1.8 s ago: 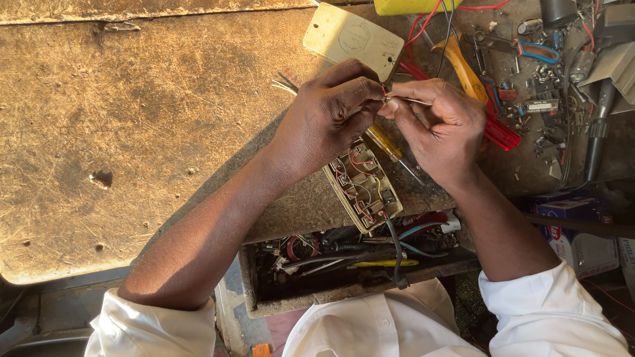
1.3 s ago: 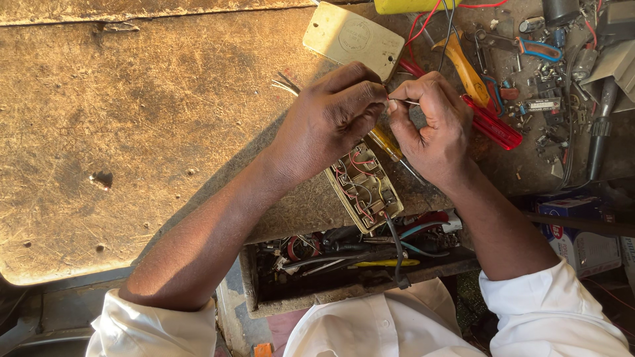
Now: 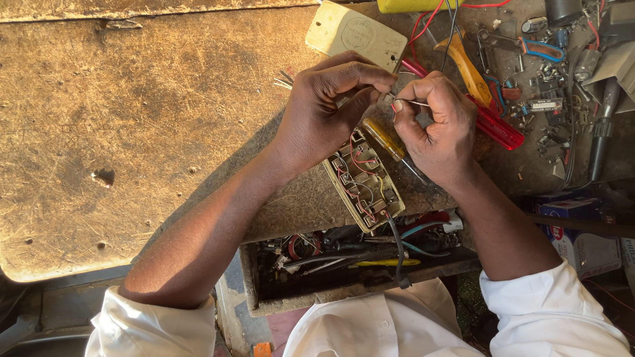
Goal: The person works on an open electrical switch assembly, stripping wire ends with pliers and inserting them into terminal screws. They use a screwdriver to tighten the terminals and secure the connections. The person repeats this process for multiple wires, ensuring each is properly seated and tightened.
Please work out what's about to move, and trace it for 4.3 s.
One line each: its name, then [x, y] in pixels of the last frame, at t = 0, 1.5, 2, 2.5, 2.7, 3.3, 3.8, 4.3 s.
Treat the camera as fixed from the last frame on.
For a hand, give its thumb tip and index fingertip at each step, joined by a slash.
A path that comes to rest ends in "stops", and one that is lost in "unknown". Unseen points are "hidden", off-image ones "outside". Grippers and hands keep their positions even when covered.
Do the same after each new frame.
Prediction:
small brass terminal clip: [388, 94] [389, 99] [389, 98] [391, 101] [388, 99] [386, 104] [384, 106] [388, 109]
left hand: [380, 97]/[396, 86] [384, 106]/[396, 85] [387, 102]/[392, 80] [388, 112]/[398, 97] [388, 110]/[399, 95] [381, 115]/[394, 99] stops

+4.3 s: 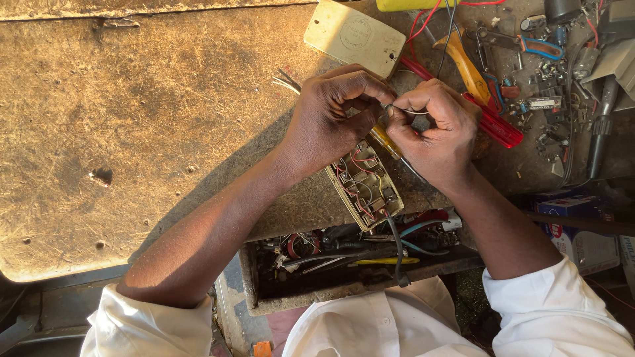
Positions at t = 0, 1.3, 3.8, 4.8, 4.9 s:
wire stripper pliers with blue and orange handles: [507, 52] [507, 52] hidden [277, 254] [269, 266]
short white wire: [413, 112] [403, 91] hidden [374, 56] [380, 55]
small brass terminal clip: [387, 107] [386, 88] hidden [360, 67] [366, 75]
left hand: [380, 114]/[394, 101] [382, 101]/[390, 83] unknown
right hand: [397, 110]/[404, 109] [405, 98]/[412, 80] unknown

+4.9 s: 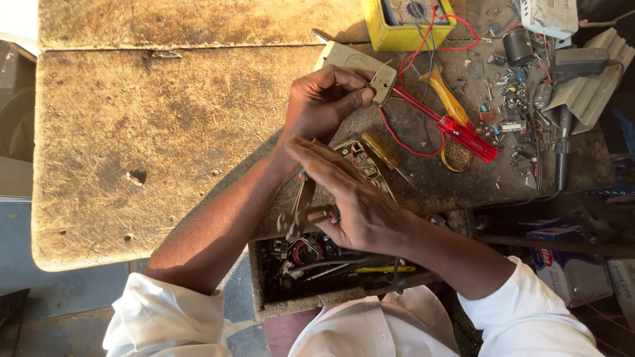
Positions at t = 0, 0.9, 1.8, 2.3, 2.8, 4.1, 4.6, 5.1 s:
wire stripper pliers with blue and orange handles: [302, 210] [407, 127] [404, 128] [405, 125] [461, 86] [466, 95] stops
short white wire: [379, 72] [398, 91] [399, 95] [389, 98] [381, 133] stops
small brass terminal clip: [369, 86] [371, 108] [371, 109] [370, 108] [374, 110] [379, 123] stops
left hand: [368, 94]/[363, 85] [375, 119]/[382, 107] [375, 118]/[386, 99] [374, 118]/[388, 95] [375, 119]/[379, 89] [377, 127]/[384, 103] [375, 125]/[382, 99] [374, 119]/[381, 97]
right hand: [312, 214]/[302, 162] [399, 129]/[414, 102] [393, 130]/[406, 110] [394, 128]/[405, 107] [441, 88]/[466, 72] [392, 120]/[407, 111] [412, 104]/[417, 95] [384, 122]/[391, 113]

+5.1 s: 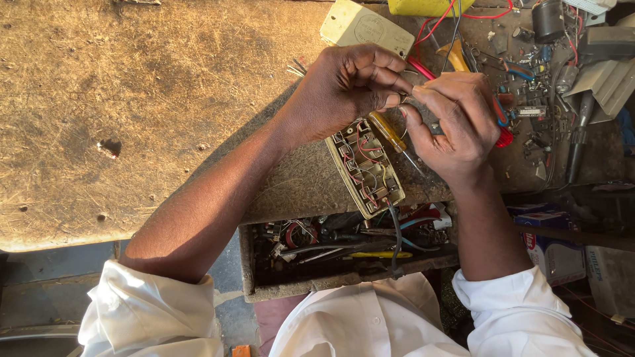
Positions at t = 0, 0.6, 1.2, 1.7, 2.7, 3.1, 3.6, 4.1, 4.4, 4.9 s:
short white wire: [405, 119] [406, 120] [405, 109] [406, 110] [403, 109] [396, 98] [402, 100] [399, 92] [400, 124] [399, 128]
small brass terminal clip: [404, 98] [404, 100] [401, 98] [405, 94] [396, 99] [388, 87] [390, 94] [380, 92] [366, 115] [362, 120]
left hand: [394, 97]/[406, 70] [395, 102]/[407, 74] [391, 99]/[409, 78] [398, 99]/[408, 86] [391, 95]/[400, 87] [387, 88]/[390, 79] [385, 92]/[387, 79] [362, 112]/[371, 97] [355, 117]/[366, 101] [356, 120]/[360, 98]
right hand: [405, 101]/[418, 91] [412, 99]/[418, 96] [413, 104]/[416, 98] [411, 101]/[417, 98] [401, 102]/[407, 97] [390, 107]/[399, 87] [392, 99]/[400, 92] [400, 101]/[398, 91] [376, 116]/[374, 109] [368, 119]/[373, 117]

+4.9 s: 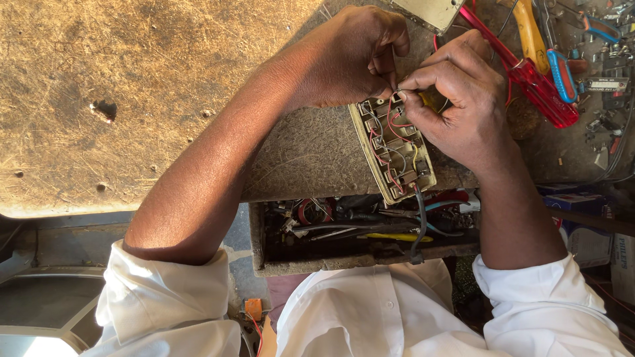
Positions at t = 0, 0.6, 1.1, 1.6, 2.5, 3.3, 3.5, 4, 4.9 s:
short white wire: [444, 102] [443, 103] [443, 102] [447, 83] [447, 85] [448, 92] stops
small brass terminal clip: [398, 91] [397, 91] [402, 91] [406, 87] [414, 79] [406, 89] stops
left hand: [390, 90]/[398, 61] [380, 87]/[403, 55] [393, 88]/[407, 61] [391, 86]/[409, 50] [387, 92]/[403, 58] [394, 83]/[404, 62] [393, 85]/[403, 64] [391, 89]/[404, 67] [388, 90]/[403, 73]
right hand: [406, 90]/[413, 88] [409, 90]/[413, 86] [411, 87]/[417, 83] [460, 60]/[464, 40] [419, 83]/[428, 71] [412, 95]/[420, 84] [413, 95]/[423, 85] [414, 89]/[419, 79] [411, 91]/[418, 80]

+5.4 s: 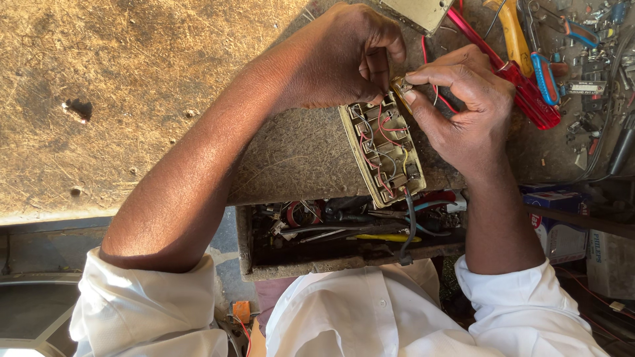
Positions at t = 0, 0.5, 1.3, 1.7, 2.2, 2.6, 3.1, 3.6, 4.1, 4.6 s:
small brass terminal clip: [403, 85] [406, 82] [404, 71] [402, 78] [398, 78] [397, 78] [395, 78] [390, 72] [392, 73] [387, 69]
left hand: [376, 91]/[397, 66] [396, 85]/[417, 62] [399, 76]/[419, 63] [399, 80]/[407, 69] [400, 79]/[407, 72] [396, 80]/[406, 74] [394, 81]/[404, 77] [388, 78]/[406, 71] [387, 82]/[407, 75] [387, 75]/[400, 69]
right hand: [407, 88]/[416, 80] [409, 88]/[419, 76] [419, 108]/[423, 89] [406, 134]/[407, 112] [404, 131]/[410, 120] [403, 132]/[412, 122] [396, 134]/[416, 123] [417, 105]/[424, 88] [411, 91]/[421, 82] [397, 96]/[406, 87]

